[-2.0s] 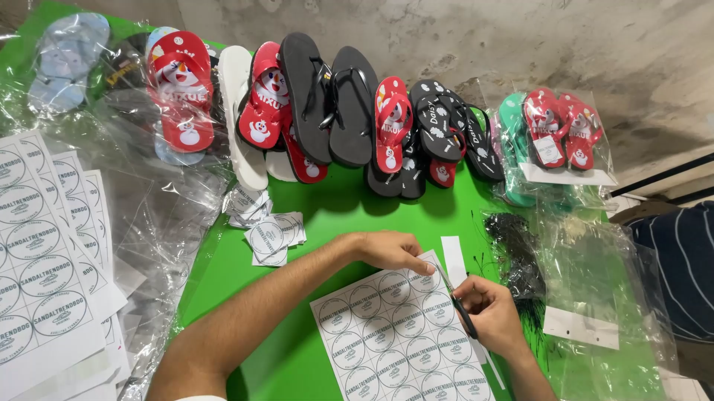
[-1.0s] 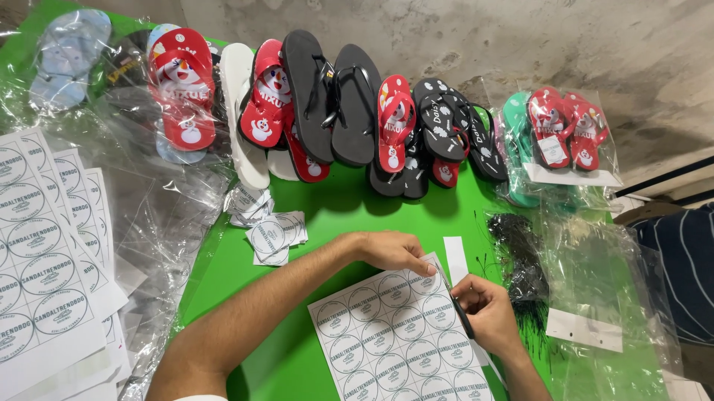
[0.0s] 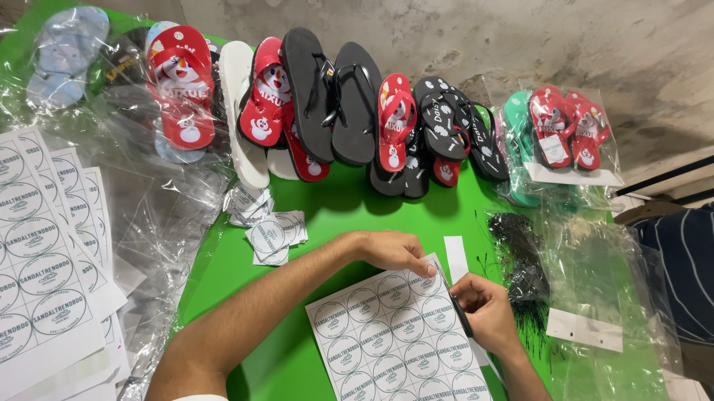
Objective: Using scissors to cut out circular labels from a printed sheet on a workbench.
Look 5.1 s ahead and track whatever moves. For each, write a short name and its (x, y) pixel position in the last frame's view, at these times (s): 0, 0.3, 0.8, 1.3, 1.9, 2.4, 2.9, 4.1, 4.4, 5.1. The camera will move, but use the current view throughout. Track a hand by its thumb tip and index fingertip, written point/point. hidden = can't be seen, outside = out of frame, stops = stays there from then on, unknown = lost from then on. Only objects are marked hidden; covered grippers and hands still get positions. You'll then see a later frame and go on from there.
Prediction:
printed sheet of circular labels: (399, 343) (399, 343) (398, 343) (400, 343) (399, 344) (399, 345) (399, 345) (400, 347) (402, 345) (436, 315)
black-handled scissors: (455, 302) (455, 301) (454, 300) (455, 301) (454, 301) (454, 301) (453, 300) (480, 282) (463, 270) (542, 255)
left hand: (435, 276)/(402, 268) (435, 276)/(403, 269) (434, 275)/(404, 275) (436, 273)/(404, 267) (435, 274)/(403, 268) (436, 275)/(406, 278) (436, 275)/(409, 281) (436, 275)/(403, 262) (429, 267)/(414, 276) (411, 183)/(437, 228)
right hand: (439, 309)/(451, 300) (439, 307)/(449, 301) (438, 308)/(448, 299) (440, 305)/(450, 299) (438, 307)/(449, 298) (438, 307)/(449, 298) (437, 306)/(448, 297) (459, 289)/(474, 275) (440, 279)/(456, 258) (512, 251)/(535, 248)

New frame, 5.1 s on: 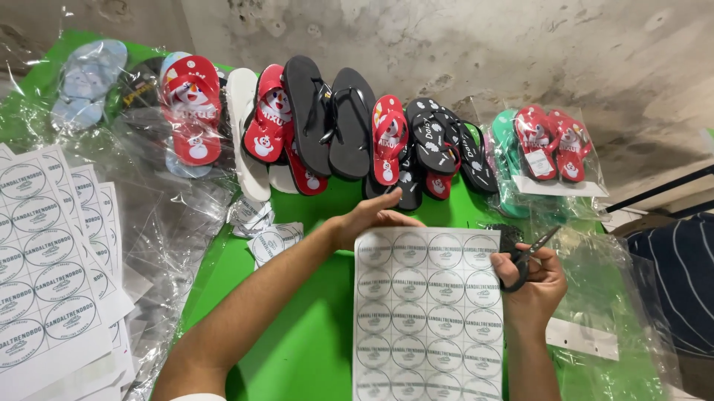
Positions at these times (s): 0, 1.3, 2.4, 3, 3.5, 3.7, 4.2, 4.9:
printed sheet of circular labels: (428, 316) (348, 295) stops
black-handled scissors: (527, 256) (461, 287) (465, 329) stops
left hand: (400, 190)/(427, 233) (368, 239)/(375, 241) (369, 239)/(370, 246) stops
right hand: (499, 254)/(520, 250) (445, 300)/(453, 286) (452, 346)/(467, 338) stops

